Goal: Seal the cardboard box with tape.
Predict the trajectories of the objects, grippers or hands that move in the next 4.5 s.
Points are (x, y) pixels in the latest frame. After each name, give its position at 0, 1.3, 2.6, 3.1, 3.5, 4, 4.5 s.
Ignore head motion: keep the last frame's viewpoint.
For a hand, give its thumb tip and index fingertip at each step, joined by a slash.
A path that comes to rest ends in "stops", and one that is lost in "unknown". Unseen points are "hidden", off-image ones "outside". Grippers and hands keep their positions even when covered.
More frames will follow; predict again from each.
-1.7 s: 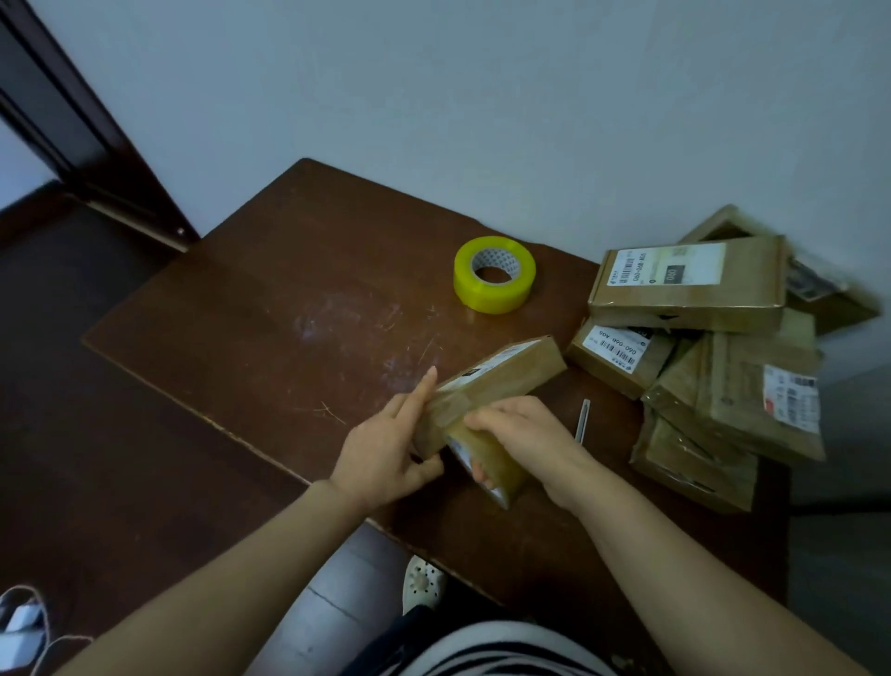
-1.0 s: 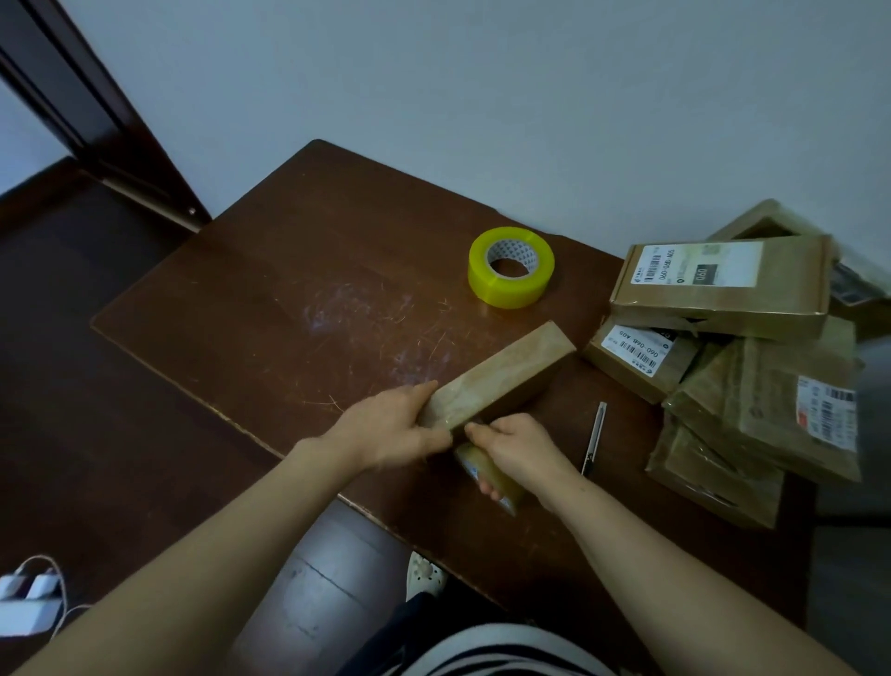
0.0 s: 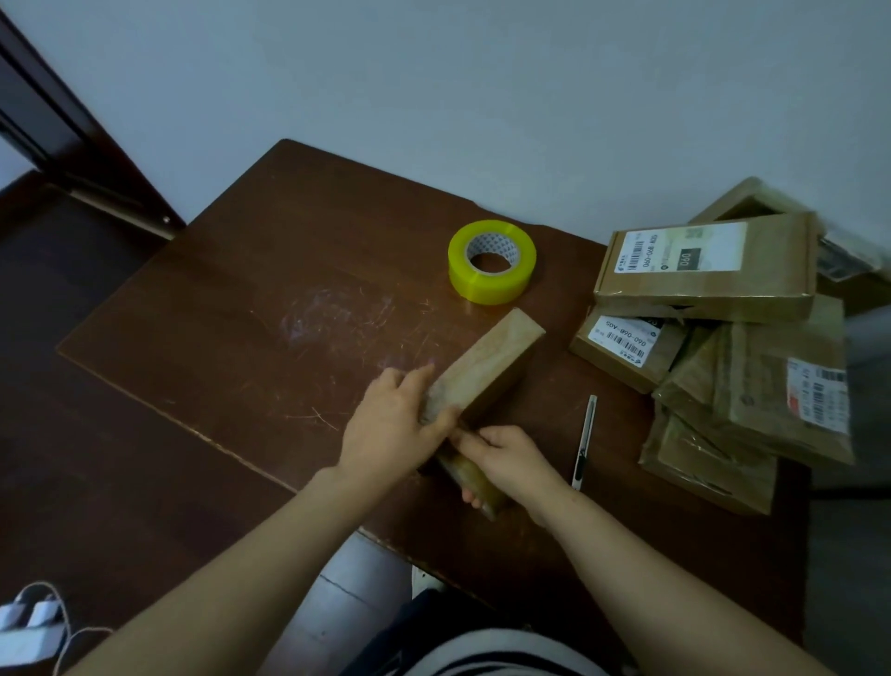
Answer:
cardboard box with white shipping label: (476, 376) (463, 394) (463, 397) (457, 405) (457, 400) (456, 390) (471, 380)
brownish packing tape roll: (473, 484) (485, 504) (489, 504) (489, 502) (486, 502) (494, 496) (477, 474)
left hand: (457, 403)/(431, 345) (437, 477)/(378, 368) (471, 376)/(435, 357) (452, 369)/(419, 374) (457, 400)/(430, 355) (441, 488)/(439, 410) (432, 444)/(421, 379)
right hand: (446, 430)/(450, 463) (454, 466)/(444, 458) (450, 464)/(449, 474) (451, 463)/(454, 480) (450, 465)/(456, 483) (437, 443)/(439, 458) (455, 424)/(479, 426)

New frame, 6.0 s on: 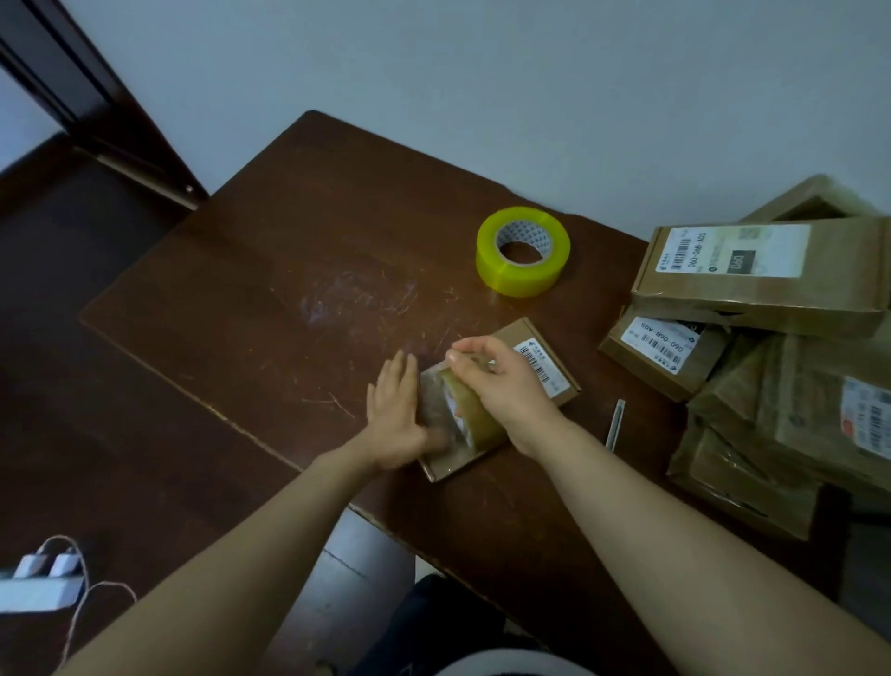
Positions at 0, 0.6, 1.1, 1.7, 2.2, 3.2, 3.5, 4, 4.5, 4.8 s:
cardboard box with white shipping label: (494, 397) (495, 389) (489, 382) (487, 399) (495, 387) (563, 396) (557, 401) (549, 411) (532, 405) (530, 415)
brownish packing tape roll: (471, 408) (530, 540) (528, 524) (525, 530) (529, 521) (522, 497) (510, 489) (494, 483) (489, 470) (495, 498)
left hand: (451, 438)/(411, 355) (460, 471)/(439, 352) (520, 383)/(466, 330) (512, 385)/(459, 334) (480, 468)/(484, 391) (583, 418)/(524, 347) (568, 422)/(515, 373) (556, 433)/(532, 362) (510, 429)/(474, 427) (500, 439)/(481, 437)
right hand: (444, 353)/(448, 349) (489, 479)/(476, 466) (482, 458)/(476, 477) (480, 457)/(473, 474) (492, 458)/(479, 455) (511, 450)/(515, 431) (507, 484)/(517, 453) (559, 439)/(565, 362) (528, 425)/(487, 360) (533, 423)/(491, 366)

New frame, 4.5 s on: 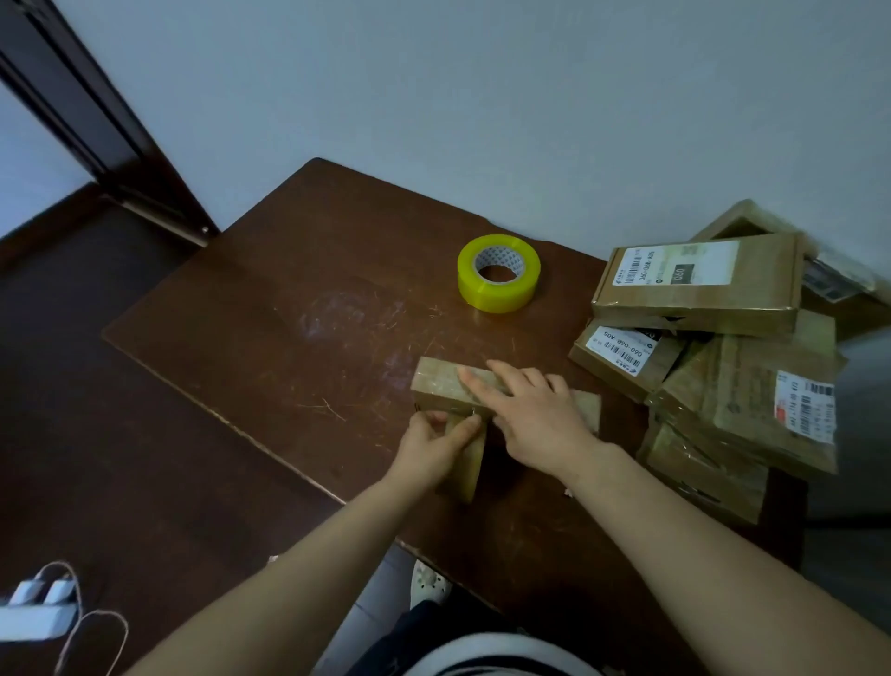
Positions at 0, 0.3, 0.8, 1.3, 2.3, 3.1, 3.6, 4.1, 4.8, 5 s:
brownish packing tape roll: (462, 460) (466, 484) (467, 465) (461, 465) (463, 459) (461, 470) (463, 466) (458, 466) (459, 456) (459, 454)
silver utility knife: (577, 448) (577, 448) (577, 448) (599, 467) (553, 315) (505, 325) (526, 374) (502, 417) (538, 495) (550, 510)
left hand: (479, 420)/(451, 423) (470, 429)/(455, 431) (465, 408)/(470, 419) (467, 413)/(471, 421) (471, 415)/(471, 417) (458, 420)/(457, 423) (455, 408)/(455, 416) stops
right hand: (497, 418)/(458, 359) (502, 418)/(461, 363) (623, 437)/(621, 420) (587, 479)/(597, 475) (500, 378)/(553, 371) (474, 374)/(514, 372) (529, 412)/(517, 408) (515, 428)/(525, 439) (547, 513)/(550, 485) (516, 450)/(520, 460)

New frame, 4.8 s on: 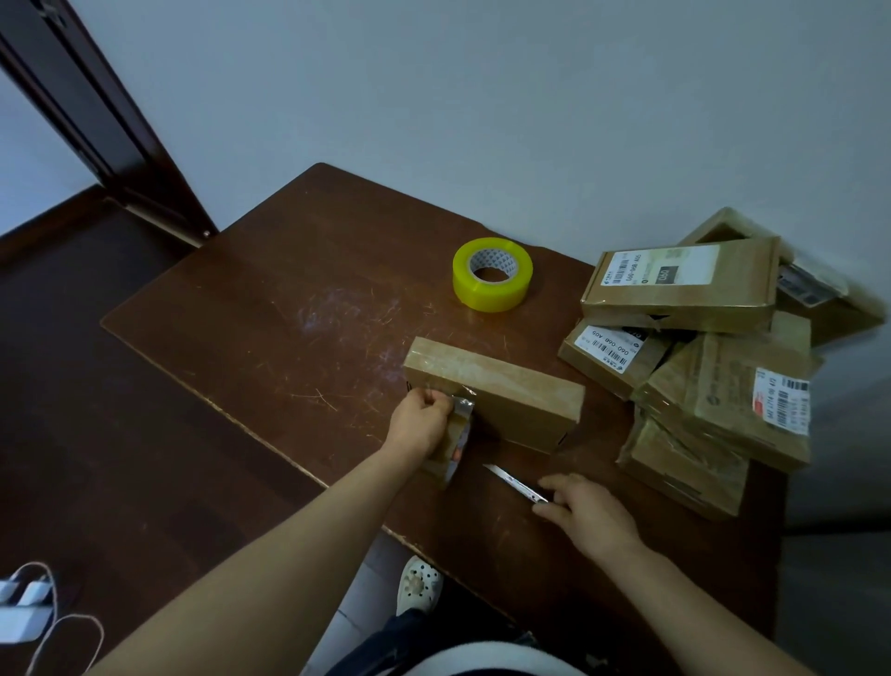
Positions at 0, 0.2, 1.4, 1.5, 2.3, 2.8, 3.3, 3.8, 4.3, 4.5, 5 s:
brownish packing tape roll: (448, 443) (448, 442) (433, 449) (433, 448) (527, 429) (613, 449) (668, 458) (709, 481) (711, 503) (724, 511) (717, 522)
silver utility knife: (526, 489) (539, 508) stops
left hand: (443, 393)/(444, 401) (443, 395)/(445, 404) (432, 398)/(434, 406) (432, 397)/(433, 403) (526, 395)/(529, 382) (630, 387)/(625, 395) (671, 384)/(687, 407) (715, 403)/(708, 435) (738, 456)/(748, 456) (743, 473)/(753, 466) (728, 472)/(711, 486)
right hand: (533, 502)/(538, 477) (503, 432)/(508, 445) (441, 390)/(467, 329) (446, 387)/(465, 326) (542, 381)/(539, 382) (647, 394)/(639, 381) (686, 415)/(696, 389) (733, 428)/(732, 432) (744, 453)/(747, 456) (747, 466)/(747, 467) (688, 527)/(709, 498)

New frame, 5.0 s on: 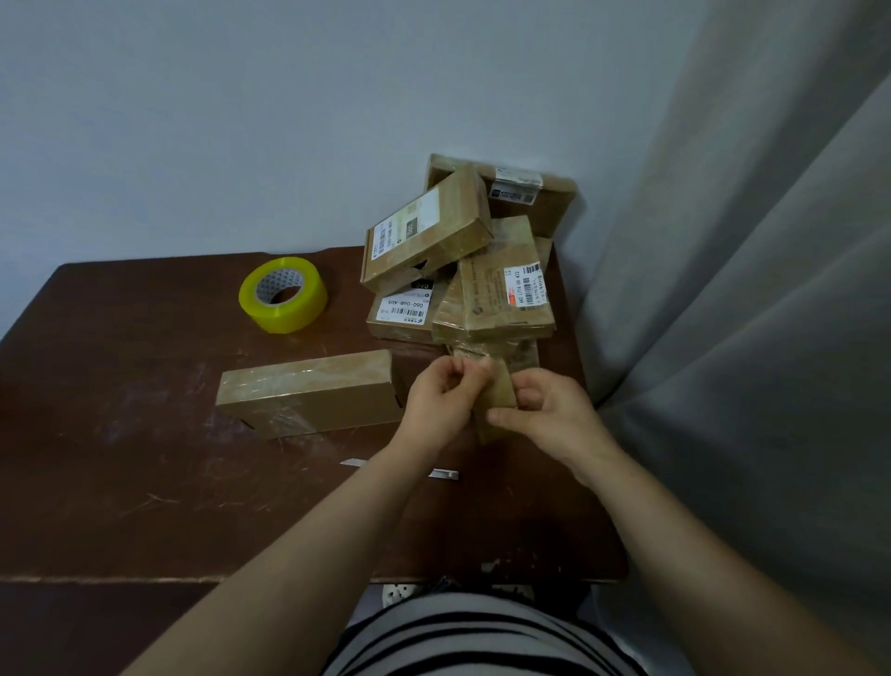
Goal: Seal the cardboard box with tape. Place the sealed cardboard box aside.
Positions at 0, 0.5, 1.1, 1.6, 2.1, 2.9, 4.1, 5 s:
cardboard box with white shipping label: (309, 393) (309, 393) (315, 391) (311, 340) (296, 325) (143, 383) (42, 302) (70, 274)
brownish packing tape roll: (494, 404) (525, 423) (517, 427) stops
left hand: (485, 362)/(482, 379) (418, 381)/(421, 386) (326, 418)/(296, 342) (225, 334)/(252, 334) (227, 323)/(253, 326) (77, 350)/(86, 362) outside (59, 311)/(60, 284)
right hand: (479, 420)/(489, 389) (507, 458)/(499, 438) (382, 391)/(362, 339) (396, 368)/(379, 320) (361, 332)/(357, 308) (205, 363)/(205, 339) (74, 306)/(106, 295) (136, 317)/(157, 313)

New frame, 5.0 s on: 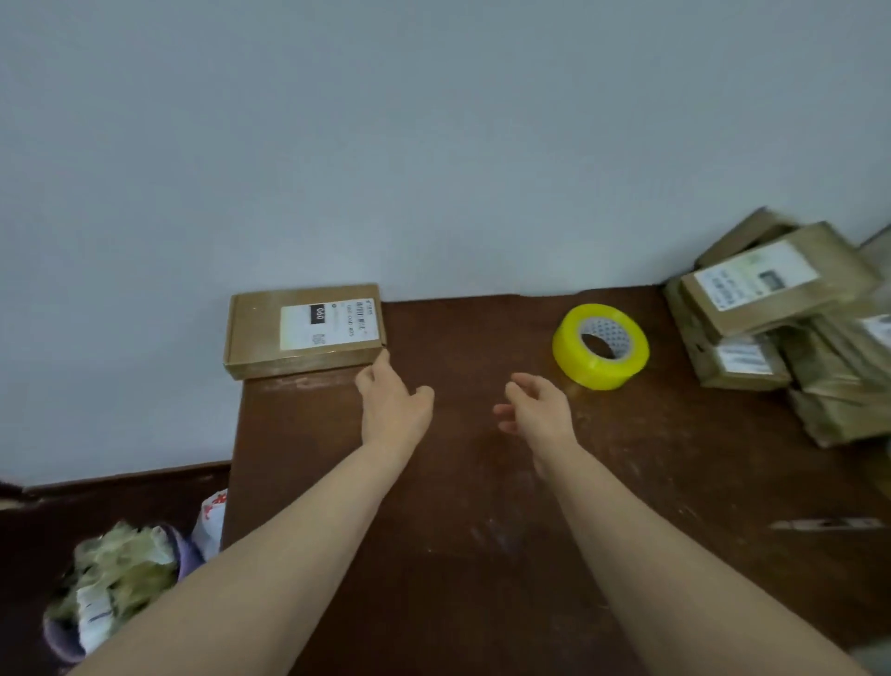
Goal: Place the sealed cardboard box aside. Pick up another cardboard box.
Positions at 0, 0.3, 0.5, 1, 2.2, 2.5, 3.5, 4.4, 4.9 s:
taped cardboard box with white-green label: (777, 280) (777, 280) (777, 280) (777, 280) (829, 319) (831, 334) (848, 373) (870, 444) (793, 442)
left hand: (422, 388)/(383, 349) (645, 424)/(601, 374) (768, 456)/(713, 401) (779, 373)/(745, 348) (799, 328)/(789, 346) (888, 386)/(868, 327) outside/(837, 397) unknown
right hand: (511, 388)/(511, 378) (730, 448)/(715, 439) (877, 485)/(862, 477) outside outside (880, 347)/(857, 335) outside outside (886, 378)/(889, 359)

